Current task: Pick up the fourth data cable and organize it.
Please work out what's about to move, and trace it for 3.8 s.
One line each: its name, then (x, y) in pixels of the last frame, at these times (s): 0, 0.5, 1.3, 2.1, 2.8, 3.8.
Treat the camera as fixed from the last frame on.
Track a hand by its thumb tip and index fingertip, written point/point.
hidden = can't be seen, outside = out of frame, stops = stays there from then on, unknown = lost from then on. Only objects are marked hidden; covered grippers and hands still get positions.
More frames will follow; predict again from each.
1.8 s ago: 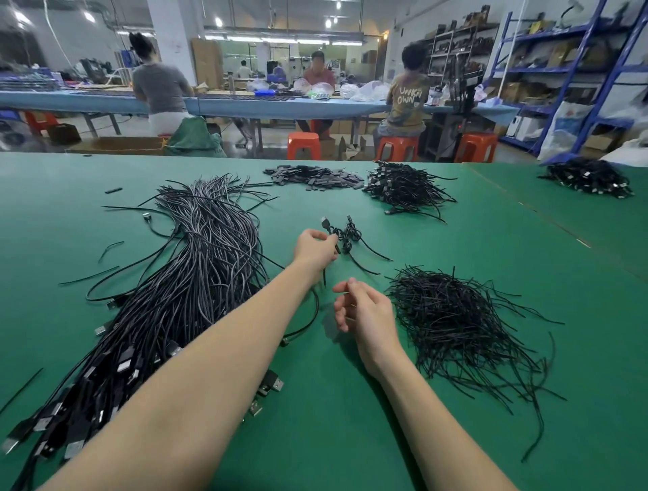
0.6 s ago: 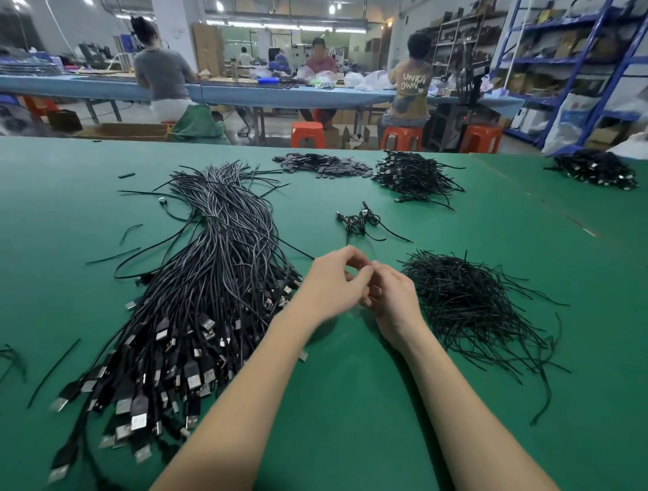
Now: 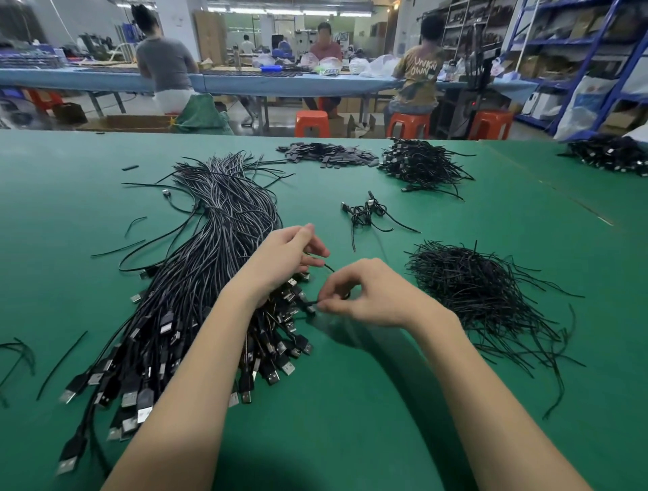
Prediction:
black USB cable: (329, 283) (365, 289) (400, 308) (413, 262) (350, 249) (337, 229)
left hand: (310, 224)/(323, 250) (320, 220)/(325, 242) (314, 218)/(340, 218) (371, 224)/(397, 246) (343, 204)/(379, 229) (314, 194)/(351, 196)
right hand: (318, 305)/(321, 306) (395, 219)/(394, 228) (389, 294)/(390, 313) (391, 212)/(390, 211) (386, 255)/(389, 252) (365, 285)/(366, 292)

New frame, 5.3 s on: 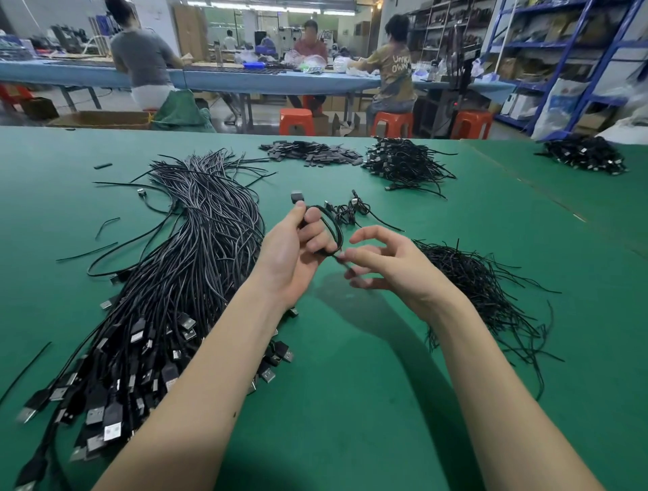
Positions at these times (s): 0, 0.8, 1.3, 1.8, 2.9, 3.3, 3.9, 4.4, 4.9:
black USB cable: (324, 229) (329, 227) (351, 241) (354, 235) (346, 235) (341, 237) (339, 243) (341, 239) (351, 242)
black twist tie: hidden hidden hidden hidden hidden (398, 282) (373, 217) (351, 240) (350, 243)
left hand: (302, 203)/(310, 221) (314, 209)/(324, 219) (347, 224)/(351, 242) (347, 234)/(357, 232) (340, 239)/(339, 241) (333, 237)/(334, 239) (333, 250)/(332, 247) (338, 242)/(337, 241) (343, 233)/(342, 243)
right hand: (343, 252)/(348, 243) (335, 277)/(333, 280) (359, 232)/(349, 234) (344, 216)/(339, 206) (394, 285)/(398, 280) (397, 284)/(399, 283) (385, 210)/(378, 209) (361, 238)/(353, 233) (354, 244)/(347, 245)

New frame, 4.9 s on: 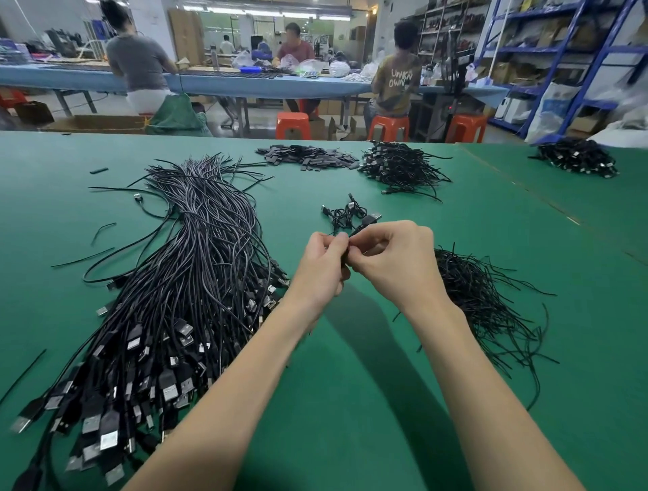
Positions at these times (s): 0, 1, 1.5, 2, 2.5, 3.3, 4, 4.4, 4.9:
black USB cable: (348, 246) (356, 258) (350, 244) (333, 249) (327, 241) (330, 242) (310, 229) (318, 231) (311, 233)
black twist tie: (347, 247) (361, 254) (343, 240) (343, 237) (336, 226) (331, 231) (316, 226) (325, 230) (317, 230)
left hand: (341, 238)/(340, 247) (356, 248)/(361, 257) (342, 252)/(337, 250) (341, 245)/(337, 235) (335, 240)/(336, 227) (331, 231)/(335, 228) (318, 225)/(315, 216) (325, 229)/(324, 219) (321, 227)/(320, 219)
right hand: (352, 248)/(344, 249) (365, 253)/(375, 239) (342, 230)/(346, 217) (353, 240)/(352, 230) (343, 232)/(340, 229) (341, 231)/(340, 228) (340, 237)/(342, 214) (333, 231)/(333, 229) (341, 239)/(338, 218)

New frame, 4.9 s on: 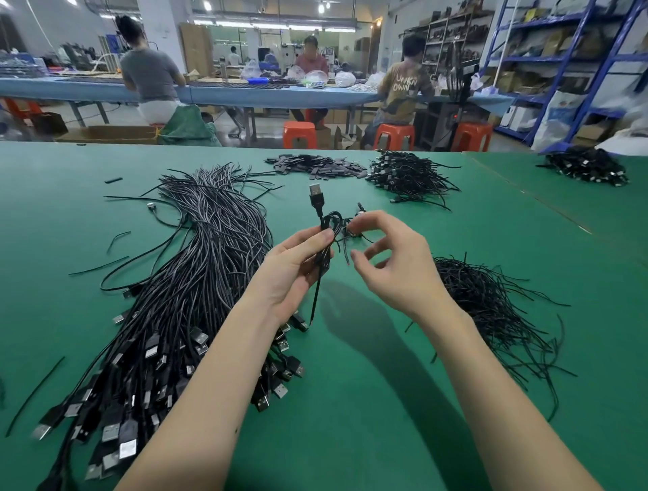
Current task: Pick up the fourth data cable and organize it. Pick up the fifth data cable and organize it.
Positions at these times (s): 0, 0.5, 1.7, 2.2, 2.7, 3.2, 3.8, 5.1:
black USB cable: (325, 243) (336, 247) (337, 253) (341, 227) (345, 227) (339, 228) stops
black twist tie: (331, 240) (343, 245) (343, 250) hidden hidden hidden hidden hidden
black USB cable: hidden hidden hidden hidden hidden hidden (311, 310) (347, 268)
left hand: (335, 237)/(334, 230) (342, 242)/(341, 234) (341, 244)/(340, 240) (340, 214)/(335, 219) (334, 225)/(335, 214) (335, 264)/(340, 278) (310, 266)/(321, 277) (335, 210)/(369, 209)
right hand: (354, 249)/(351, 228) (344, 248)/(346, 257) (348, 254)/(349, 267) (361, 257)/(340, 287) (353, 263)/(337, 290) (349, 269)/(338, 292) (323, 310)/(314, 314) (355, 312)/(324, 297)

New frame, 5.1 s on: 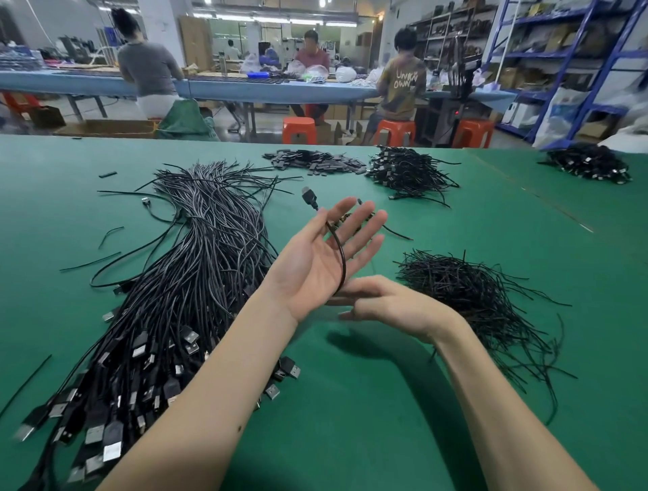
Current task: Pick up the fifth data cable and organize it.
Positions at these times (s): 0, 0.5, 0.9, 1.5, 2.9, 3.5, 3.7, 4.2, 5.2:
black USB cable: (342, 265) (355, 282) (384, 286) (397, 240) (393, 282) (374, 258) (347, 251) (259, 235) (231, 245)
black USB cable: hidden hidden hidden hidden hidden hidden hidden (317, 309) (362, 220)
left hand: (330, 206)/(365, 205) (299, 209)/(326, 202) (314, 216)/(336, 214) (304, 225)/(321, 225) (377, 264)/(378, 297) (356, 230)/(370, 249) (333, 224)/(344, 240) (242, 238)/(221, 248) (367, 210)/(376, 255)
right hand: (350, 311)/(319, 295) (370, 283)/(364, 304) (387, 284)/(375, 294) (427, 258)/(409, 266) (417, 219)/(400, 234) (412, 236)/(399, 247) (365, 291)/(350, 286) (315, 333)/(330, 325) (380, 225)/(357, 217)

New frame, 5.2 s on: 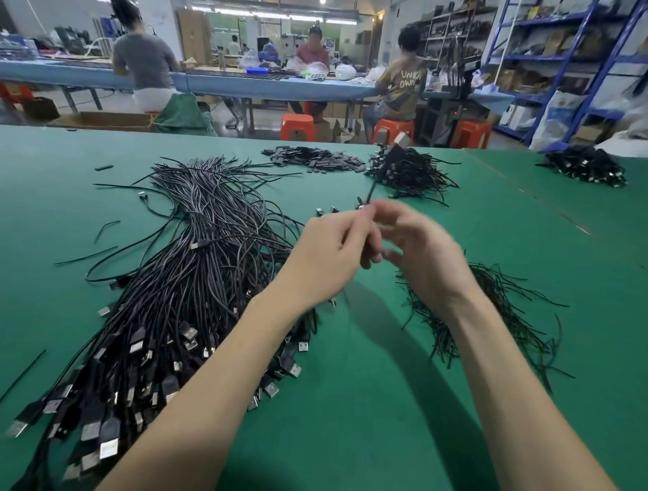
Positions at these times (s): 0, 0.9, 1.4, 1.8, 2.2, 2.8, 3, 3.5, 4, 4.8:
black USB cable: (364, 218) (341, 237) (382, 272) (389, 285) (412, 296) (414, 297) (400, 258) (342, 249) (346, 246) (321, 223)
left hand: (370, 207)/(378, 253) (340, 168)/(381, 200) (317, 167)/(346, 184) (296, 186)/(307, 201) (305, 200)/(309, 203) (323, 180)/(347, 200) (369, 212)/(410, 248) (301, 194)/(339, 188) (329, 187)/(364, 204) (290, 172)/(334, 174)
right hand: (382, 224)/(359, 214) (329, 255)/(327, 263) (369, 262)/(375, 283) (396, 294)/(394, 306) (423, 297)/(400, 304) (408, 301)/(392, 310) (409, 233)/(402, 223) (350, 271)/(355, 250) (394, 241)/(395, 235) (352, 292)/(359, 299)

